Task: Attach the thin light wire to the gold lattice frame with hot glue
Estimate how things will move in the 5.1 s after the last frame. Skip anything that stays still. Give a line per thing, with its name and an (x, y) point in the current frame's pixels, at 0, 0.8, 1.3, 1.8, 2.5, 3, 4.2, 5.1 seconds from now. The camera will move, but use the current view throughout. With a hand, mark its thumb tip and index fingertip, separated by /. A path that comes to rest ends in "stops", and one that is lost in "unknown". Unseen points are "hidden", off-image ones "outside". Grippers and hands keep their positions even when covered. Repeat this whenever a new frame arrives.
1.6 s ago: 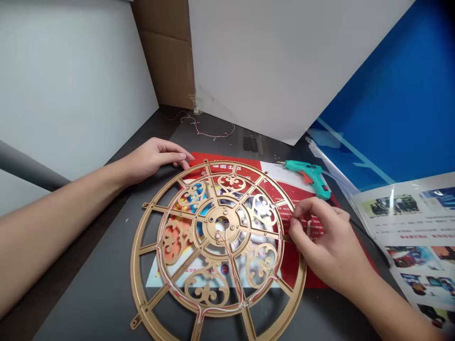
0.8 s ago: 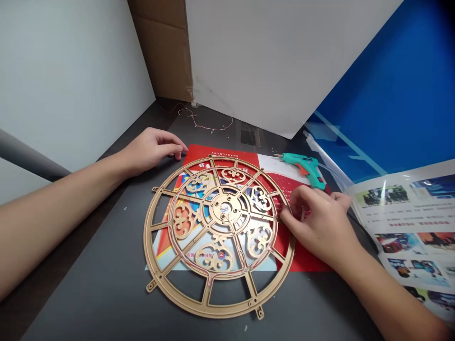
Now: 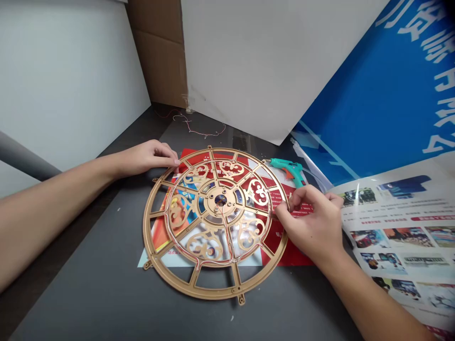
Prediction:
round gold lattice frame: (220, 200) (216, 195) (215, 193) (213, 192) (201, 187) (190, 192) (179, 178) (183, 183)
left hand: (183, 163)/(182, 162) (181, 152)/(180, 153) (180, 151)/(180, 152) (177, 143)/(179, 146) (176, 151)/(182, 146) (170, 137)/(174, 145) (154, 137)/(167, 134) (159, 140)/(174, 138)
right hand: (284, 204)/(295, 211) (273, 206)/(281, 216) (274, 203)/(282, 216) (269, 206)/(278, 219) (258, 213)/(255, 216) (258, 231)/(239, 227) (271, 203)/(273, 211) (266, 204)/(274, 206)

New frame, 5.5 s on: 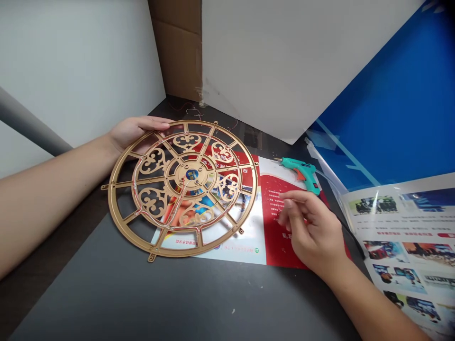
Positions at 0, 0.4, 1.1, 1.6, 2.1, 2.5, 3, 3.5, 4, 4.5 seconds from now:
round gold lattice frame: (191, 174) (192, 176) (201, 181) (206, 182) (206, 184) (210, 187) stops
thin light wire: (207, 121) (207, 121) (207, 121) (207, 121) (207, 121) (207, 121) (207, 121) (252, 113) hidden (303, 199)
left hand: (172, 128)/(187, 129) (173, 129)/(187, 131) (173, 129)/(188, 128) (188, 142)/(197, 133) (192, 153)/(201, 137) (189, 139)/(190, 137) (201, 124)/(198, 113) (234, 118)/(227, 113) (285, 164)/(277, 170) (233, 183)/(225, 179)
right hand: (283, 202)/(277, 202) (248, 223)/(238, 213) (237, 244)/(240, 238) (238, 241)/(239, 237) (239, 241)/(239, 241) (241, 243)/(233, 237) (257, 227)/(257, 227) (264, 215)/(260, 210) (291, 205)/(280, 216) (299, 207)/(293, 231)

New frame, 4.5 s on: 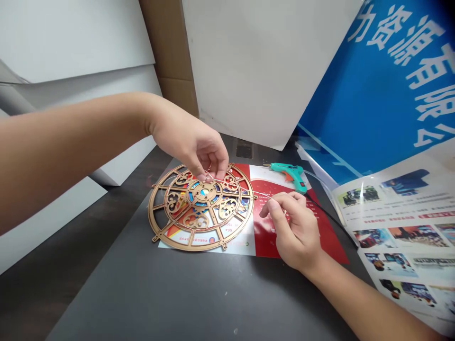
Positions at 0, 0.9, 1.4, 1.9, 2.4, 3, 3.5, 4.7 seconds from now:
thin light wire: (240, 189) (236, 182) (234, 177) (226, 163) (250, 232) (257, 210) (257, 207) (242, 195)
left hand: (212, 186)/(212, 186) (193, 178)/(205, 175) (199, 171)/(207, 167) (226, 152)/(226, 154) (257, 169)/(277, 170) (221, 193)/(230, 202) (229, 221)/(243, 229) (235, 198)/(232, 203)
right hand: (270, 201)/(267, 221) (269, 199)/(266, 217) (270, 197)/(267, 215) (242, 228)/(241, 246) (235, 260)/(228, 262) (235, 242)/(240, 230) (238, 220)/(243, 213) (249, 202)/(247, 203)

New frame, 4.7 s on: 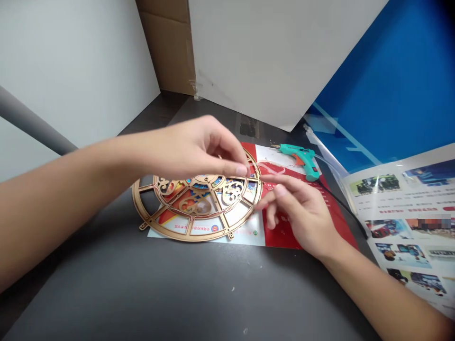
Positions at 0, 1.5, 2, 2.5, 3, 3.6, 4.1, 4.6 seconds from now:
thin light wire: (260, 175) (216, 195) (232, 181) (220, 164) (220, 170) (255, 167) (254, 176) (267, 172)
left hand: (248, 179)/(242, 186) (208, 197)/(208, 201) (227, 178)/(226, 190) (219, 162)/(209, 165) (225, 160)/(214, 169) (251, 174)/(232, 179) (225, 164)/(196, 168) (206, 186)/(209, 184)
right hand: (265, 185)/(256, 186) (257, 209)/(244, 215) (258, 204)/(245, 197) (258, 195)/(252, 177) (257, 197)/(249, 186) (268, 177)/(264, 186) (272, 182)/(267, 189) (284, 174)/(278, 181)

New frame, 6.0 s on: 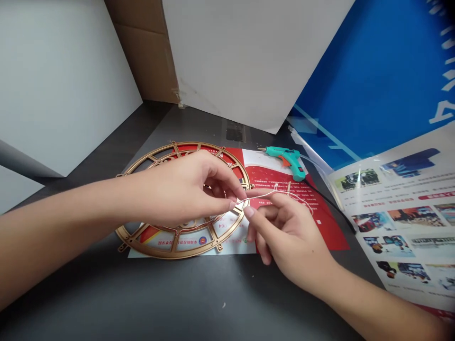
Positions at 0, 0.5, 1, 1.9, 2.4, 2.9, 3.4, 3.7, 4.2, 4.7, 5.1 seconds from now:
thin light wire: (263, 195) (263, 201) (263, 197) (257, 201) (257, 207) (255, 207) (259, 196) (259, 197) (259, 193) (258, 198) (257, 200)
left hand: (236, 207)/(242, 208) (245, 221)/(243, 224) (245, 214)/(234, 222) (244, 221)/(236, 223) (241, 224)/(244, 215) (236, 225)/(242, 218) (240, 217)/(232, 226) (239, 214)/(229, 228) (237, 220)/(228, 227) (230, 230)/(227, 237) (232, 229)/(226, 242)
right hand: (230, 214)/(235, 200) (226, 227)/(250, 225) (228, 219)/(246, 217) (230, 224)/(237, 224) (238, 227)/(231, 232) (236, 229)/(230, 236) (242, 215)/(246, 224) (243, 218)/(245, 226) (239, 217)/(245, 221) (239, 224)/(244, 235) (239, 225)/(239, 238)

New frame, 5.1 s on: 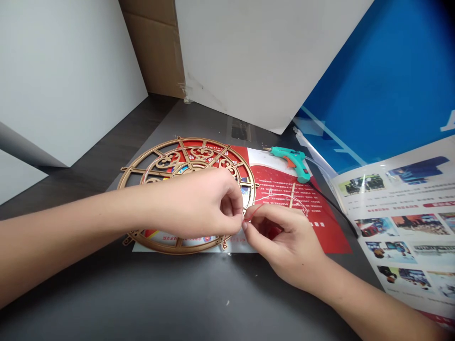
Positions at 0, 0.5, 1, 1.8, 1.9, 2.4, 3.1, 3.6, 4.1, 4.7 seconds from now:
thin light wire: (264, 199) (265, 206) (269, 193) (284, 184) (284, 184) (285, 181) (283, 183) (282, 184) (282, 184) (270, 191)
left hand: (238, 227)/(231, 239) (231, 228)/(231, 235) (241, 217)/(229, 226) (237, 216)/(244, 200) (229, 218)/(245, 197) (242, 212)/(249, 194) (241, 214)/(250, 198) (234, 214)/(242, 207) (230, 212)/(240, 213) (217, 194)/(215, 199)
right hand: (245, 223)/(245, 236) (245, 222)/(242, 239) (253, 211)/(253, 218) (266, 197)/(270, 203) (265, 197)/(270, 204) (265, 195)/(271, 201) (264, 197)/(269, 202) (263, 199)/(267, 203) (263, 199)/(266, 203) (246, 206)/(246, 210)

